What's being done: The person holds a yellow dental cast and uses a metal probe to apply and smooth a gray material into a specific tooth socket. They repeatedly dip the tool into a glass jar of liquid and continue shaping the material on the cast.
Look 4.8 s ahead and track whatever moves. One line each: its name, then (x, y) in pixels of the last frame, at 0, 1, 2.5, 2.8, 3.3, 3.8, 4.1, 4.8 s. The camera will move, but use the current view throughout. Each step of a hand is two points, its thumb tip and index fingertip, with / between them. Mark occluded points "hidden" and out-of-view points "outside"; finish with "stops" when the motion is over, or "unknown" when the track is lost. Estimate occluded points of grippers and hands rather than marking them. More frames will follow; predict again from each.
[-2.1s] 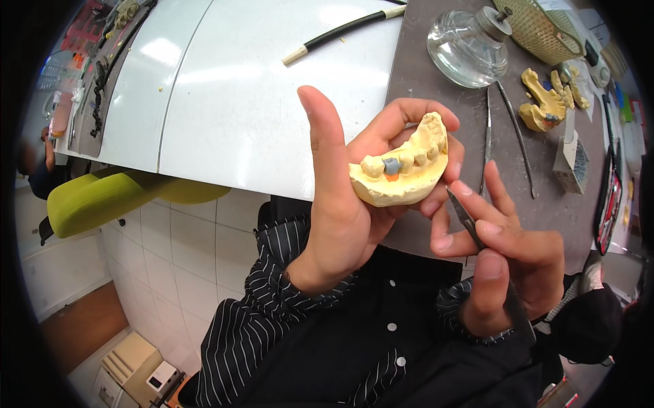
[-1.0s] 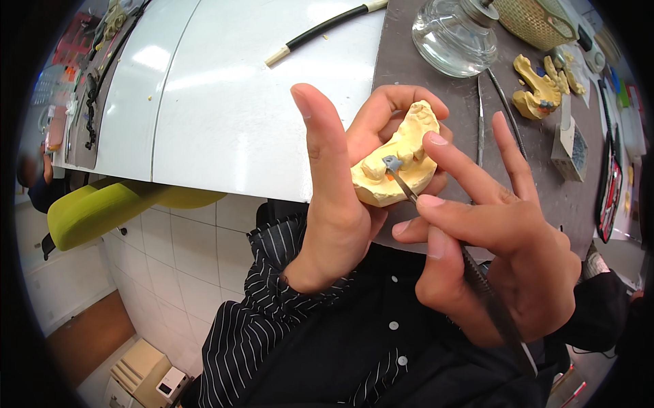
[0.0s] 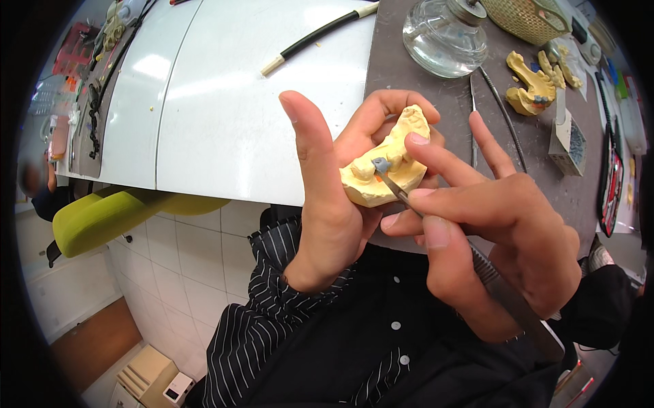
yellow dental cast with one gray tooth: (390, 165) (399, 178) (397, 190) (395, 188) (390, 175) stops
flat-handled metal scalpel: (472, 257) (485, 287) (562, 235) (531, 249) (461, 266) (451, 260) (446, 261) (438, 267)
left hand: (250, 108)/(426, 119) (248, 125)/(434, 116) (236, 147)/(441, 133) (231, 157)/(436, 132) (230, 142)/(427, 125) (232, 142)/(423, 119) stops
right hand: (444, 224)/(429, 198) (478, 261)/(477, 239) (579, 283)/(583, 217) (531, 258)/(519, 209) (453, 242)/(443, 226) (438, 240)/(433, 219) (427, 241)/(424, 217) (402, 253)/(404, 223)

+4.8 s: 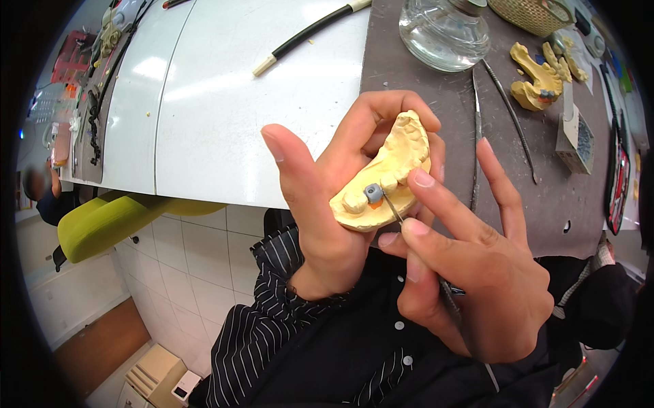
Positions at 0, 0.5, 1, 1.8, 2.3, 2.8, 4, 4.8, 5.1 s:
yellow dental cast with one gray tooth: (385, 178) (396, 177) (397, 184) (391, 176) (390, 175) (390, 178) (392, 182) (390, 209) (384, 220)
flat-handled metal scalpel: (439, 280) (490, 278) (485, 270) (455, 283) (448, 282) (446, 287) (441, 298) (454, 317) (452, 314)
left hand: (215, 149)/(424, 115) (221, 132)/(438, 126) (228, 127)/(440, 126) (225, 139)/(427, 114) (222, 136)/(431, 114) (229, 132)/(434, 114) (226, 139)/(435, 116) (217, 227)/(457, 136) (222, 245)/(461, 158)
right hand: (402, 264)/(404, 233) (480, 259)/(480, 231) (467, 252)/(464, 228) (426, 241)/(421, 224) (422, 254)/(416, 231) (421, 257)/(419, 237) (417, 259)/(413, 243) (449, 280)/(434, 266) (449, 283)/(435, 277)

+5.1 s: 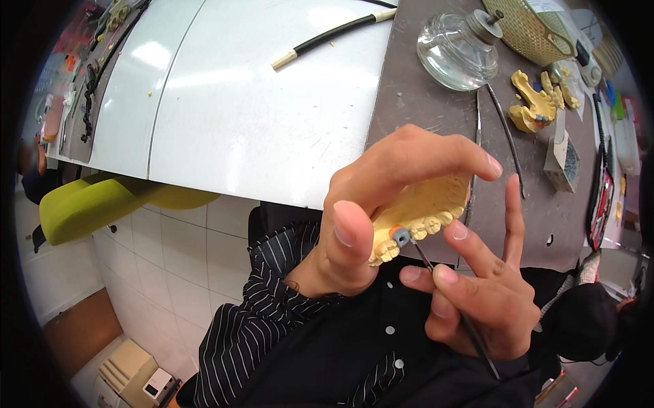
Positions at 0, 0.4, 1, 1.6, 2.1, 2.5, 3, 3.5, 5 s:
yellow dental cast with one gray tooth: (419, 212) (425, 211) (424, 246) (432, 229) (431, 248) (437, 242) (432, 214) (438, 201) (408, 166)
flat-handled metal scalpel: (457, 308) (455, 298) (500, 309) (485, 296) (471, 319) (462, 317) (457, 305) (469, 291) (508, 255)
left hand: (253, 230)/(474, 166) (294, 275)/(465, 156) (300, 323)/(479, 196) (322, 325)/(453, 172) (308, 289)/(469, 190) (329, 311)/(475, 193) (318, 233)/(442, 149) (369, 181)/(443, 143) (313, 74)/(451, 112)
right hand: (451, 280)/(443, 273) (448, 286)/(451, 269) (472, 319)/(486, 299) (470, 299)/(473, 278) (465, 302)/(461, 292) (456, 298)/(452, 289) (440, 290)/(446, 273) (446, 285)/(447, 257) (507, 246)/(497, 213)

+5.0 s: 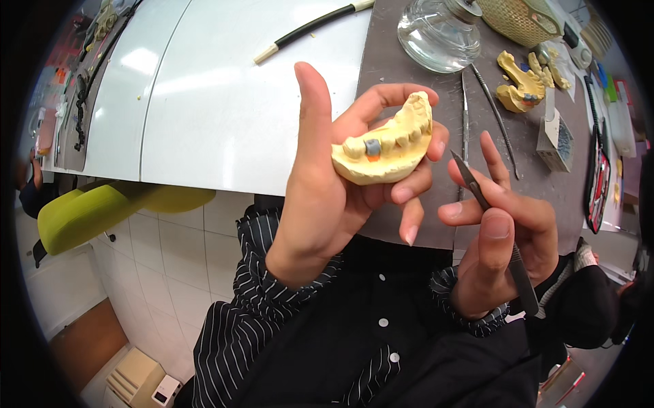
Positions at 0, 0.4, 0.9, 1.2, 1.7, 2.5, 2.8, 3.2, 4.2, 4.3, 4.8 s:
yellow dental cast with one gray tooth: (388, 148) (381, 140) (380, 137) (386, 138) (384, 124) (420, 156) (419, 156) (402, 122) (417, 135) stops
flat-handled metal scalpel: (497, 230) (497, 219) (507, 221) (552, 216) (497, 175) (492, 169) stops
double-ended metal wax probe: (500, 119) (500, 119) (500, 119) (500, 119) (500, 119) (500, 119) (558, 130) hidden hidden hidden hidden
left hand: (286, 65)/(430, 93) (289, 62)/(433, 96) (288, 59)/(429, 93) (304, 60)/(428, 92) (373, 169)/(403, 86) (419, 208)/(431, 98) (418, 200)/(433, 99) (405, 170)/(412, 73) (422, 166)/(423, 91) (423, 162)/(420, 92) (425, 160)/(419, 104)
right hand: (496, 221)/(483, 189) (497, 200)/(485, 179) (499, 198)/(497, 178) (544, 179)/(545, 167) (510, 148)/(502, 131) (497, 116)/(498, 111) (508, 136)/(514, 117) (593, 205)/(595, 174) (599, 52)/(585, 37) (590, 50)/(577, 35) (558, 39)/(546, 35)

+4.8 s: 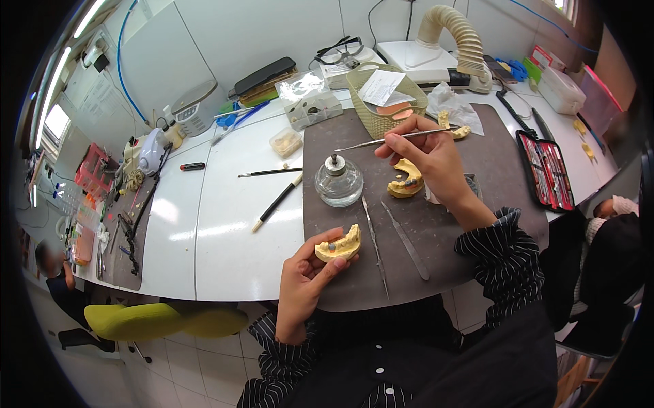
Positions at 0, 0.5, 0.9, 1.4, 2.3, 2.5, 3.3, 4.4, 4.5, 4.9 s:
yellow dental cast with one gray tooth: (339, 247) (340, 247) (341, 246) (343, 249) (349, 248) (350, 249) (353, 250) (354, 265) (351, 266) (348, 266)
double-ended metal wax probe: (395, 138) (392, 140) (393, 139) (394, 140) (399, 131) (493, 117) (510, 186) (394, 265) (383, 267) (365, 270)
left hand: (345, 260)/(339, 230) (346, 260)/(338, 228) (346, 258)/(337, 227) (346, 259)/(339, 228) (355, 262)/(344, 232) (356, 264)/(344, 238) (356, 266)/(331, 227) (360, 279)/(337, 240) (358, 278)/(328, 238) (356, 277)/(326, 239)
right hand: (395, 137)/(391, 138) (391, 140)/(390, 140) (391, 139)/(388, 140) (392, 139)/(391, 139) (410, 124)/(404, 124) (502, 121)/(487, 109) (499, 188)/(499, 186) (393, 274)/(400, 258) (387, 280)/(392, 262) (384, 285)/(380, 272)

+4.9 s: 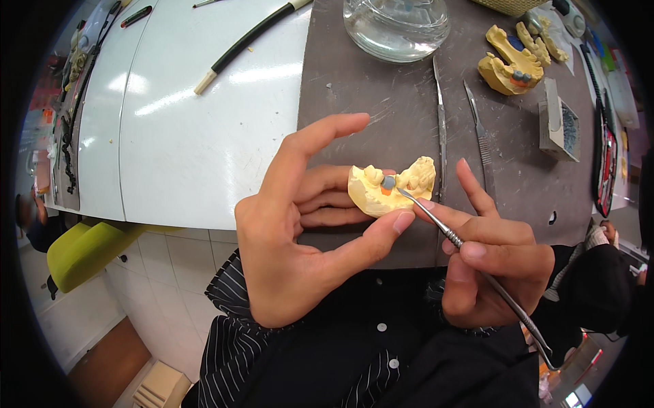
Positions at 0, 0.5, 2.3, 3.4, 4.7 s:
double-ended metal wax probe: (480, 267) (473, 264) (468, 260) (475, 253) (475, 250)
right hand: (457, 258)/(473, 244) (458, 258)/(465, 247) (451, 264)/(456, 250) (461, 259)/(469, 247) (461, 255)/(467, 241)

